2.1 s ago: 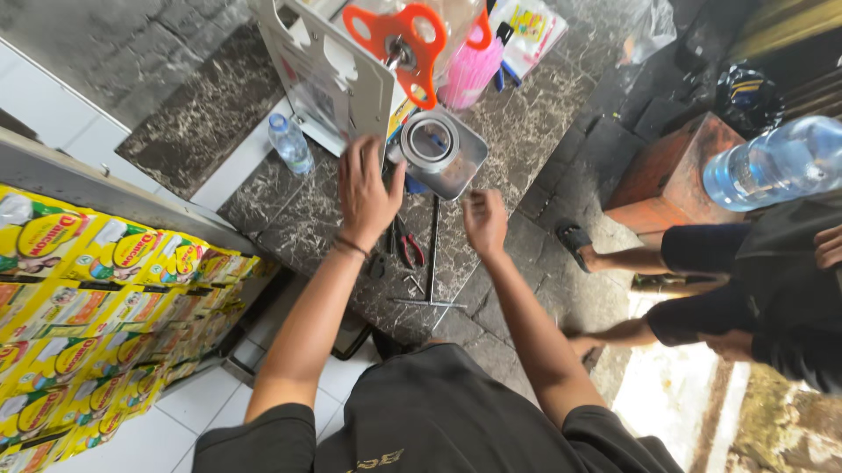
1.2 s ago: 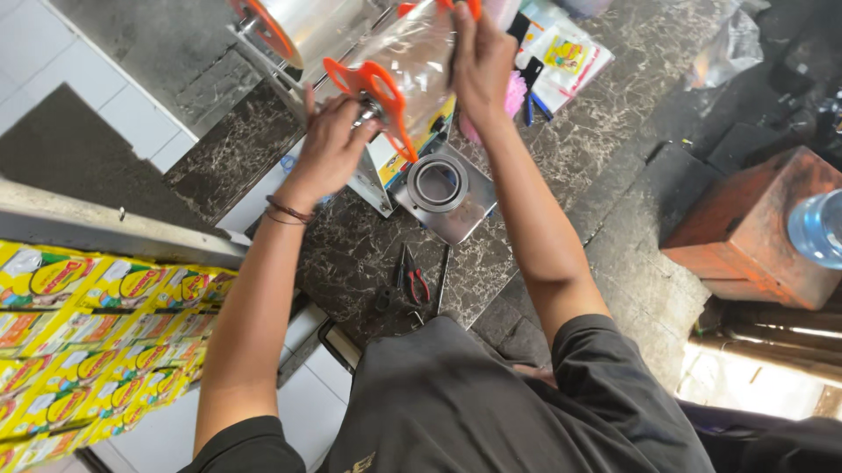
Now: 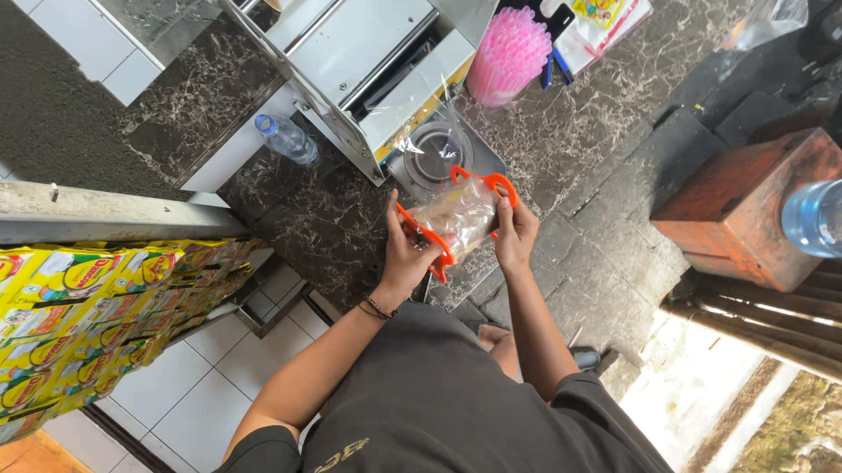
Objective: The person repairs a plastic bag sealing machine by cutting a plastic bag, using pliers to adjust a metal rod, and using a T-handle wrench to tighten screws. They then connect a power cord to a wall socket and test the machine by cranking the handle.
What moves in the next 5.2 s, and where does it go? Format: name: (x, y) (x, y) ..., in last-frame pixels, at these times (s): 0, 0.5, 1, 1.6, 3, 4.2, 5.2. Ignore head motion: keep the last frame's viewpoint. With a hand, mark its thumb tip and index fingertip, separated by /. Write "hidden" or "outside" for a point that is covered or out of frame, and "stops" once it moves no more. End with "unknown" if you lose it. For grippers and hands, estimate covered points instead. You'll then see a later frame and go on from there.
small film spool with orange ends: (455, 221) (454, 230) (456, 230) (456, 218) (445, 231) (461, 194) (457, 272)
left hand: (449, 242)/(397, 190) (436, 237)/(419, 215) (438, 225)/(419, 205) (441, 220)/(423, 194) (426, 242)/(411, 204) (424, 203)/(415, 202) (428, 313)/(413, 247)
right hand: (507, 199)/(500, 188) (476, 201)/(485, 170) (453, 183)/(459, 181) (474, 144)/(471, 166) (490, 223)/(498, 180) (491, 251)/(469, 185) (470, 283)/(480, 234)

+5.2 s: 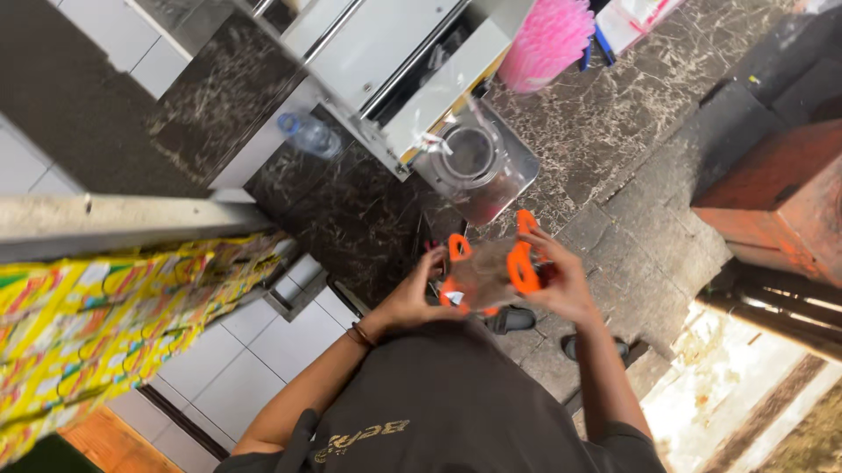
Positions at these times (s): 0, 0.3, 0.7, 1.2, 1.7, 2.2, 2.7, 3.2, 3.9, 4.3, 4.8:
small film spool with orange ends: (489, 273) (388, 262) (346, 226) (323, 191) stops
red and black needle-nose pliers: (436, 251) (436, 251) (436, 251) (436, 251) (436, 251) (437, 258) (477, 214) (422, 88) (391, 60) (390, 59) (405, 82)
left hand: (460, 315)/(444, 246) (383, 285)/(364, 250) (333, 237)/(315, 231) (346, 230)/(296, 223) (431, 273)/(420, 256) (436, 267)/(433, 258) (421, 216)/(412, 205) (451, 201)/(437, 204) (391, 160)/(377, 132) (326, 62)/(338, 66) (333, 65)/(337, 82)
right hand: (504, 285)/(515, 233) (399, 264)/(407, 219) (368, 259)/(377, 211) (446, 275)/(458, 268) (446, 258)/(454, 250) (437, 274)/(436, 266) (477, 244)/(485, 243) (437, 141)/(440, 111) (419, 117)/(420, 88) (423, 133)/(426, 96) (436, 123)/(444, 102)

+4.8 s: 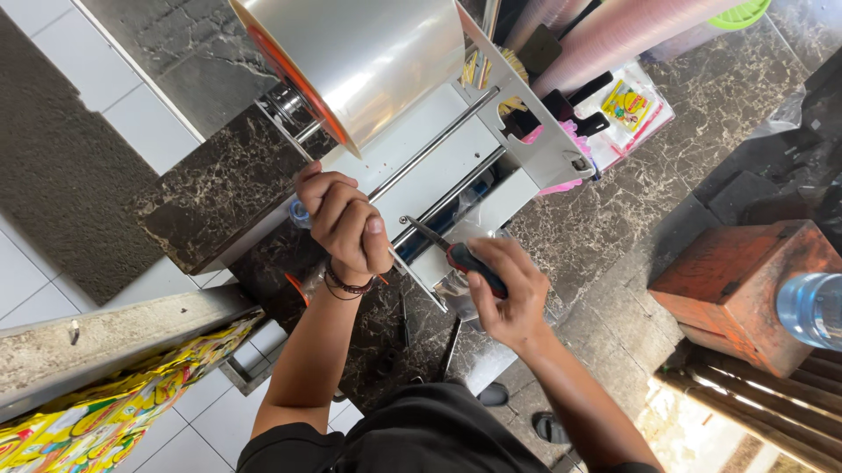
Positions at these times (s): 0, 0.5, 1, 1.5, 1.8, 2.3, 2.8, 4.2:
red and black needle-nose pliers: (455, 252) (450, 249) (441, 239) (454, 243) (458, 249) (442, 241) (440, 202) (439, 261)
right hand: (464, 264)/(470, 242) (489, 306)/(479, 306) (472, 249)/(471, 272) (489, 271)/(510, 248) (507, 295)/(506, 262) (471, 267)/(466, 271) (414, 182)/(409, 196) (451, 297)/(471, 280)

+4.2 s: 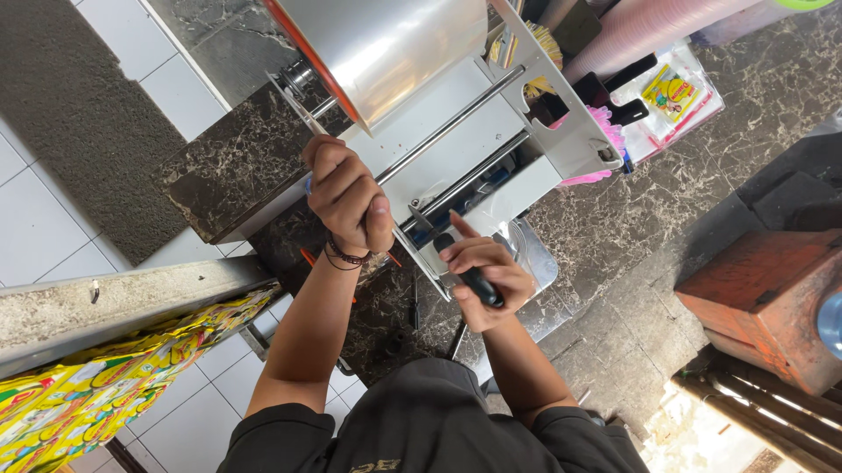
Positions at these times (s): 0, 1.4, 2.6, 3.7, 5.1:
red and black needle-nose pliers: (450, 250) (463, 202) (462, 243) (466, 225) (438, 319)
bent white metal cover plate: (454, 155) (454, 155) (454, 155) (454, 155) (443, 136)
left hand: (383, 197)/(370, 202) (381, 198)/(366, 202) (383, 199)/(371, 201) (384, 195)/(371, 197) (286, 77)/(304, 85)
right hand: (460, 288)/(482, 272) (461, 185)/(487, 186) (486, 293)/(465, 258) (492, 214)/(495, 172) (444, 217)/(432, 205)

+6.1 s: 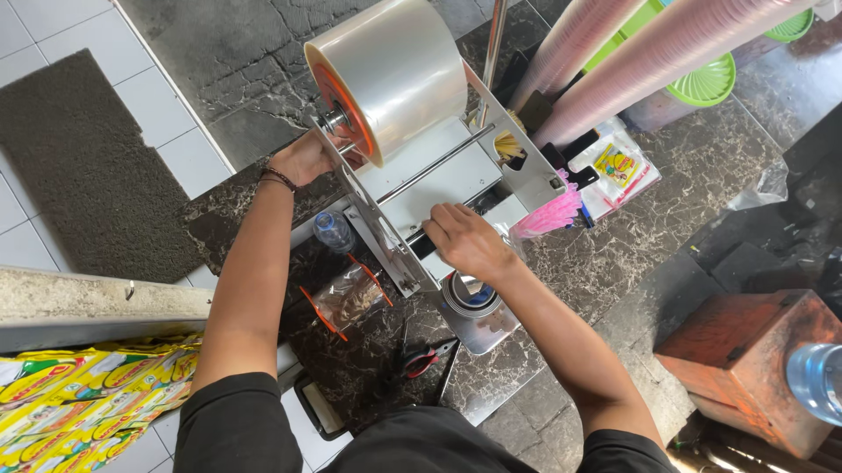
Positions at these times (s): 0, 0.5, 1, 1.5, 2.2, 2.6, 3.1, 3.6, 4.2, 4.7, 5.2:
bent white metal cover plate: (438, 187) (439, 182) (443, 192) (460, 213) (496, 262) (591, 334) (436, 398) (353, 395) (339, 385) (360, 375) (360, 375)
left hand: (339, 128)/(357, 132) (344, 128)/(363, 136) (345, 128)/(360, 130) (343, 123)/(359, 128) (353, 272)/(339, 262) (404, 356)/(398, 347) (388, 397)/(396, 390) (314, 395)/(315, 423) (305, 396)/(312, 409) (311, 358)/(314, 364) (280, 343)/(285, 349)
right hand: (436, 238)/(427, 224) (432, 232)/(421, 215) (441, 246)/(432, 232) (463, 278)/(460, 271) (495, 336)/(495, 325) (582, 390)/(585, 391) (479, 397)/(487, 403) (371, 357)/(367, 356) (350, 342)/(360, 334) (408, 370)/(406, 361) (458, 408)/(455, 401)

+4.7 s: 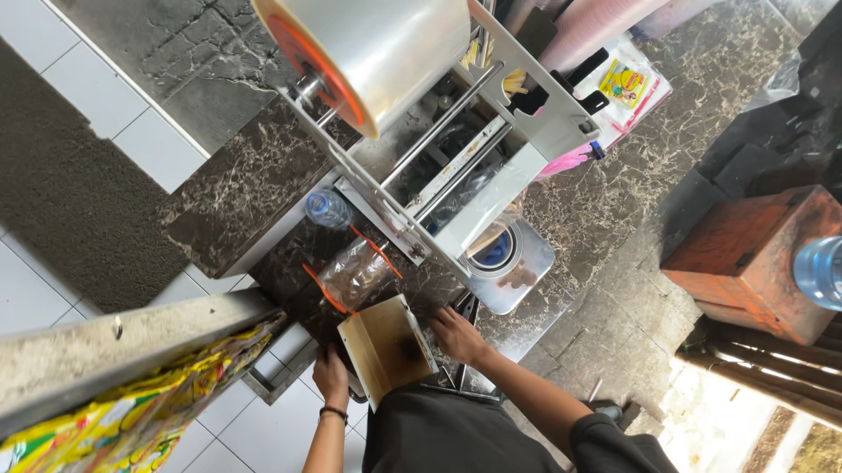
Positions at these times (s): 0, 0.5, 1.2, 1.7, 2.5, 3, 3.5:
chrome lever handle with black grip: outside outside outside outside (583, 66) (576, 141) (550, 133)
left hand: (328, 337)/(332, 342) (293, 328)/(300, 333) (307, 334)/(301, 334) (526, 304)/(499, 279) (522, 311)/(498, 291) (524, 320)/(500, 293) (526, 321)/(502, 294)
right hand: (429, 334)/(425, 326) (483, 362)/(480, 355) (749, 145)/(754, 148) unknown

